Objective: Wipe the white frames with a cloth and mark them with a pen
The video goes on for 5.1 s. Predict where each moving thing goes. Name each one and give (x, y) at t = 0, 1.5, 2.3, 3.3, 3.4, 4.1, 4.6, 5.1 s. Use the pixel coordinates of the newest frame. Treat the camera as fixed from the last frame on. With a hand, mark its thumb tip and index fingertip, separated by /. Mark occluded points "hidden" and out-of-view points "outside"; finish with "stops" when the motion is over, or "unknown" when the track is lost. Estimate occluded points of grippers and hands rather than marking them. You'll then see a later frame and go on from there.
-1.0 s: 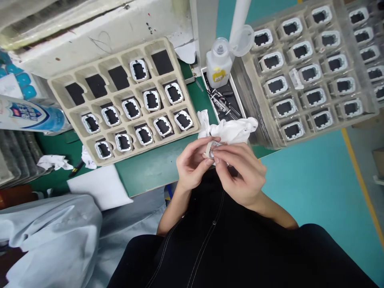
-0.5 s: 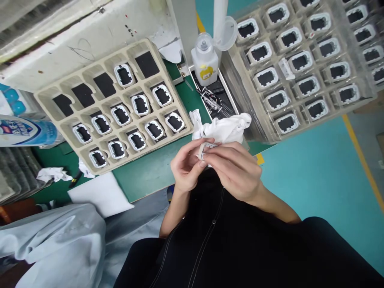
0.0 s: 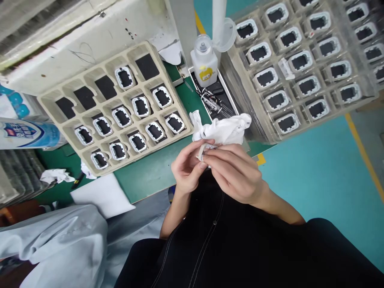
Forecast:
white plastic frame: (206, 152) (205, 158) (204, 178) (228, 176) (228, 175) (220, 181) (218, 183) (224, 181)
white wiping cloth: (223, 130) (224, 133) (218, 136) (214, 137) stops
left hand: (208, 164)/(203, 141) (206, 169)/(201, 145) (200, 174)/(200, 127) (232, 188)/(206, 131) (232, 184)/(208, 129) (216, 186)/(214, 128) (215, 187)/(218, 129) (221, 187)/(218, 129)
right hand: (210, 164)/(200, 159) (214, 170)/(200, 169) (219, 142)/(220, 135) (223, 136)/(223, 132) (225, 136)/(221, 135) (219, 147)/(224, 143) (217, 147)/(221, 144) (218, 147)/(227, 146)

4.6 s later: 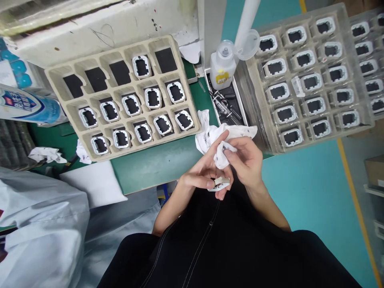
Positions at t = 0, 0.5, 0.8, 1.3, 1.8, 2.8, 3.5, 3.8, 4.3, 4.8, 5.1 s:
white plastic frame: (219, 185) (225, 184) (230, 184) (229, 184) (229, 184) (205, 186) (214, 174) stops
left hand: (217, 188)/(224, 133) (223, 189)/(224, 133) (229, 194)/(231, 138) (230, 193)/(243, 159) (228, 194)/(242, 157) (197, 186)/(219, 133) (208, 179)/(223, 151) (208, 180)/(223, 153) (207, 178)/(221, 153) (208, 179)/(220, 161) (206, 178)/(219, 162)
right hand: (224, 149)/(227, 147) (224, 150)/(233, 150) (220, 149)/(235, 154) (221, 147)/(224, 158) (224, 148)/(230, 164) (226, 152)/(224, 152) (231, 150)/(226, 147) (225, 155)/(234, 167) (231, 152)/(226, 157) (237, 144)/(244, 164) (230, 151)/(237, 157)

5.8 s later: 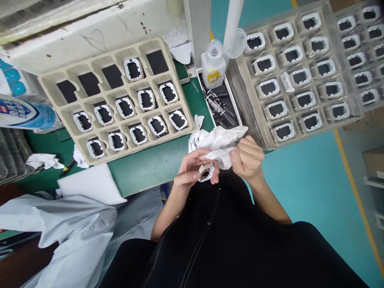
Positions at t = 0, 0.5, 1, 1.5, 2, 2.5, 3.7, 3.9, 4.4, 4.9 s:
white plastic frame: (206, 172) (206, 170) (206, 171) (207, 176) (203, 173) (204, 170) (204, 183) stops
left hand: (200, 177)/(215, 159) (201, 175)/(215, 154) (200, 175)/(213, 159) (201, 183)/(216, 152) (200, 179)/(203, 136) (200, 175)/(200, 127) (198, 186)/(208, 134) (196, 184)/(206, 131) (200, 183)/(203, 132) (199, 180)/(204, 131)
right hand: (232, 149)/(240, 165) (231, 145)/(227, 152) (231, 138)/(239, 156) (223, 154)/(222, 149) (227, 157)/(229, 158) (226, 148)/(229, 145) (204, 145)/(201, 148) (207, 143)/(203, 144) (207, 142)/(209, 141) (208, 144)/(200, 142)

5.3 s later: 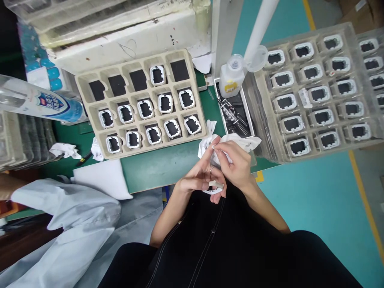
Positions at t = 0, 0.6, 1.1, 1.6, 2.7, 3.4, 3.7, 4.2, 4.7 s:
white plastic frame: (214, 188) (210, 187) (212, 186) (212, 184) (208, 185) (211, 179) (209, 180) (211, 183) (216, 178)
left hand: (210, 186)/(217, 140) (208, 184)/(217, 141) (209, 183)/(219, 140) (208, 182)/(220, 139) (203, 180)/(220, 142) (207, 178)/(222, 143) (206, 180)/(220, 144) (209, 185)/(221, 145) (217, 187)/(224, 143)
right hand: (219, 151)/(212, 151) (220, 149)/(212, 149) (221, 151)/(212, 150) (222, 150)/(214, 148) (220, 152)/(210, 149) (222, 152)/(213, 149) (220, 153)/(211, 151) (224, 154)/(214, 151) (234, 149)/(225, 147)

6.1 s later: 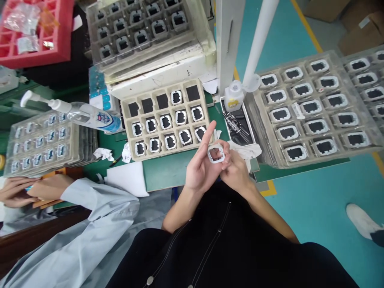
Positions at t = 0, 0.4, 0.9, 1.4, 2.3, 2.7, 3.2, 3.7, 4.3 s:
white plastic frame: (216, 154) (217, 159) (214, 164) (204, 163) (200, 155) (205, 158) (206, 164) stops
black marker pen: hidden hidden hidden hidden (262, 151) (261, 196) (248, 197) (244, 196) (243, 195)
left hand: (209, 141)/(211, 121) (209, 144)/(210, 121) (203, 146)/(208, 121) (194, 151)/(191, 124) (186, 143)/(200, 141) (190, 146)/(207, 148) (191, 156)/(209, 154) (192, 159)/(208, 156) (196, 159)/(207, 157)
right hand: (218, 161)/(214, 160) (214, 163)/(213, 158) (214, 162)/(214, 162) (227, 159)/(222, 155) (268, 147)/(254, 138) (247, 208)/(238, 190) (221, 176)/(230, 186) (219, 173)/(225, 185) (217, 172)/(223, 184)

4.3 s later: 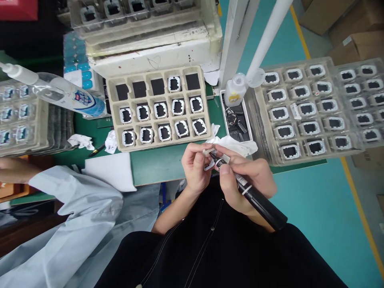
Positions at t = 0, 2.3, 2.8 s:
white plastic frame: (209, 158) (203, 137) (196, 68)
black marker pen: (249, 190) (258, 173) (250, 169)
left hand: (199, 151)/(208, 150) (194, 123)/(202, 128) (192, 64)/(200, 67)
right hand: (221, 166)/(228, 178) (239, 157)/(246, 160) (238, 157)/(241, 159)

